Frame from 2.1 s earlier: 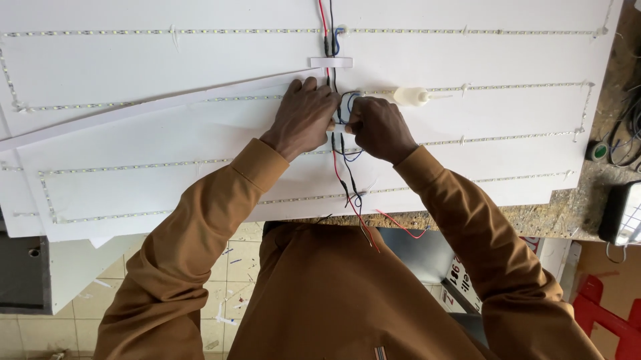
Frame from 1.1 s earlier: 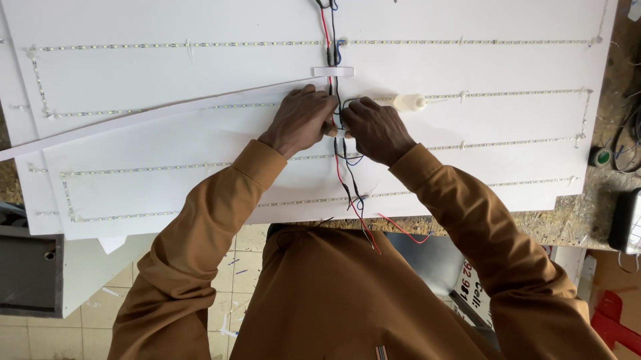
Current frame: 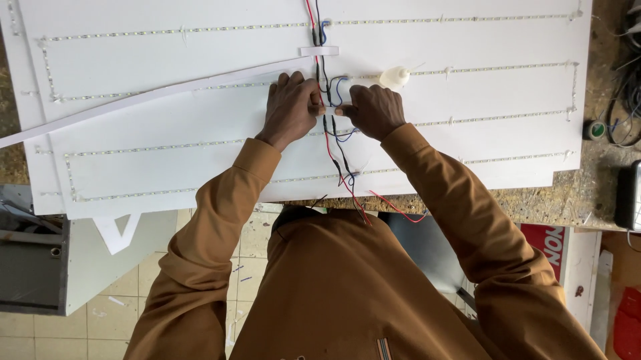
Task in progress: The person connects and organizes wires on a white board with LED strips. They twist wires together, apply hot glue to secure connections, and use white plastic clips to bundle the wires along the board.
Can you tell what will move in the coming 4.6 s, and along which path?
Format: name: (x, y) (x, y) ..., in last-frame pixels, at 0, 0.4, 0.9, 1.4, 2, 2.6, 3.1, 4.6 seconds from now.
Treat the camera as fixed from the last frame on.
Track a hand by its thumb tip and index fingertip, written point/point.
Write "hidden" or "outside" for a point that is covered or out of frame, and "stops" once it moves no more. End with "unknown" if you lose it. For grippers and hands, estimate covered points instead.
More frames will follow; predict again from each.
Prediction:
long white plastic strip: (145, 97) (145, 97) (145, 97) (145, 97) (134, 102) (126, 107) (137, 139) (157, 150)
left hand: (321, 109)/(313, 106) (322, 111)/(313, 108) (317, 106)/(313, 103) (290, 84)/(289, 75) (273, 76)/(271, 64) (271, 82)/(270, 77) (302, 136)/(309, 121) (311, 157)/(327, 131)
right hand: (340, 108)/(359, 108) (340, 109)/(359, 108) (335, 112)/(353, 108) (355, 103)/(371, 119) (324, 113)/(317, 88) (334, 110)/(324, 90) (343, 141)/(344, 123) (334, 161)/(327, 143)

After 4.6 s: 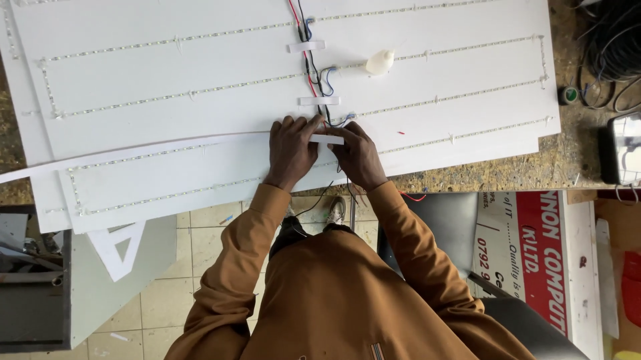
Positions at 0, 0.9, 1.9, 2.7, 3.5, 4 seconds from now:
red, black and blue wire bundle: (325, 118) (325, 118) (325, 118) (347, 160) (349, 167) (343, 161)
left hand: (310, 143)/(322, 115) (319, 141)/(325, 119) (321, 144)/(327, 119) (324, 144)/(326, 121) (328, 144)/(333, 133) (327, 144)/(335, 131)
right hand: (332, 144)/(324, 127) (346, 144)/(330, 125) (345, 152)/(334, 129) (342, 157)/(344, 139) (339, 151)/(338, 136) (344, 149)/(341, 140)

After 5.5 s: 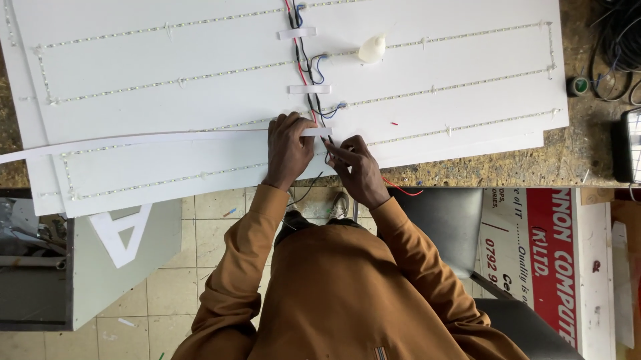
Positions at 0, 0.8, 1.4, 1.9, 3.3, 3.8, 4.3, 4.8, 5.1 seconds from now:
long white plastic strip: (160, 137) (177, 153) (234, 147) (225, 41) (290, 53) stops
left hand: (310, 130)/(316, 130) (312, 140)/(321, 134) (269, 132)/(278, 117) (282, 83)/(295, 49) (347, 154)/(341, 152) (348, 168)/(322, 137) (315, 164)/(318, 138) (306, 150)/(315, 141) (315, 144)/(317, 139)
right hand: (331, 161)/(325, 143) (366, 161)/(362, 143) (409, 139)/(402, 138) (340, 167)/(347, 146) (347, 173)/(340, 154) (352, 164)/(334, 151) (337, 150)/(326, 137) (328, 141)/(322, 133) (330, 138)/(323, 129)

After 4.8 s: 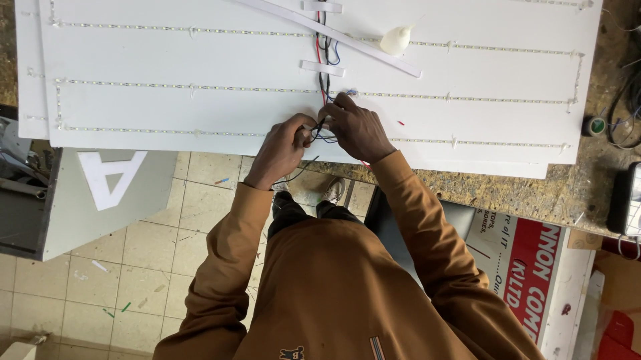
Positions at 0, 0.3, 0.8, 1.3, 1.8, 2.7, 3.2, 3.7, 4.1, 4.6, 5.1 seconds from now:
red, black and blue wire bundle: (319, 128) (320, 124) (324, 120) (325, 120) (326, 119) (324, 123) (333, 123) (333, 118) stops
left hand: (304, 130)/(315, 123) (313, 126)/(318, 121) (311, 119)/(317, 120) (313, 119)/(320, 119) (323, 119)/(320, 116) (314, 113)/(322, 115) (324, 113)/(329, 116) (319, 112)/(330, 116) (316, 110)/(330, 119) (324, 113)/(323, 121) (318, 109)/(321, 118)
right hand: (328, 126)/(324, 116) (331, 123)/(326, 112) (334, 120)/(329, 105) (328, 121)/(324, 113) (329, 120)/(328, 110) (331, 124)/(329, 119) (336, 123)/(337, 119) stops

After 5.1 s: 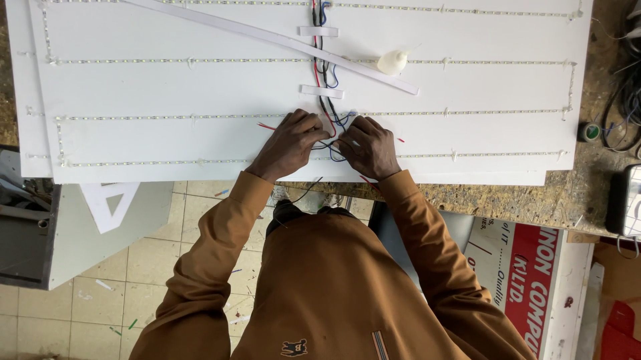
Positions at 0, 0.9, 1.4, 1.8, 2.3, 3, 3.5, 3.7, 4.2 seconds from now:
left hand: (321, 134)/(324, 141) (314, 139)/(323, 141) (316, 140)/(320, 141) (316, 137)/(326, 125) (315, 136)/(323, 124) (316, 138)/(326, 113) (316, 139)/(326, 114) (316, 140)/(323, 112) (315, 140)/(323, 135)
right hand: (337, 139)/(343, 140) (335, 143)/(333, 120) (336, 146)/(329, 119) (337, 145)/(326, 120) (336, 145)/(328, 117) (334, 142)/(326, 127) (329, 143)/(322, 125) (329, 147)/(322, 124) (337, 143)/(330, 131)

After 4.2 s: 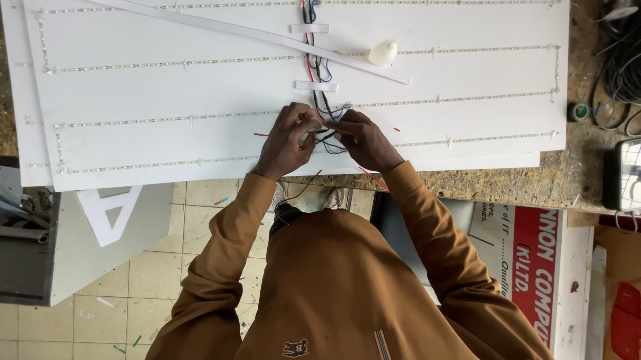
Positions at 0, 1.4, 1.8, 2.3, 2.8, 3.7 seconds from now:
left hand: (311, 133)/(319, 128) (307, 127)/(315, 130) (311, 129)/(315, 134) (312, 129)/(310, 133) (310, 118)/(309, 125) (245, 118)/(257, 117)
right hand: (333, 135)/(325, 124) (326, 148)/(329, 129) (330, 135)/(331, 132) (327, 127)/(326, 130) stops

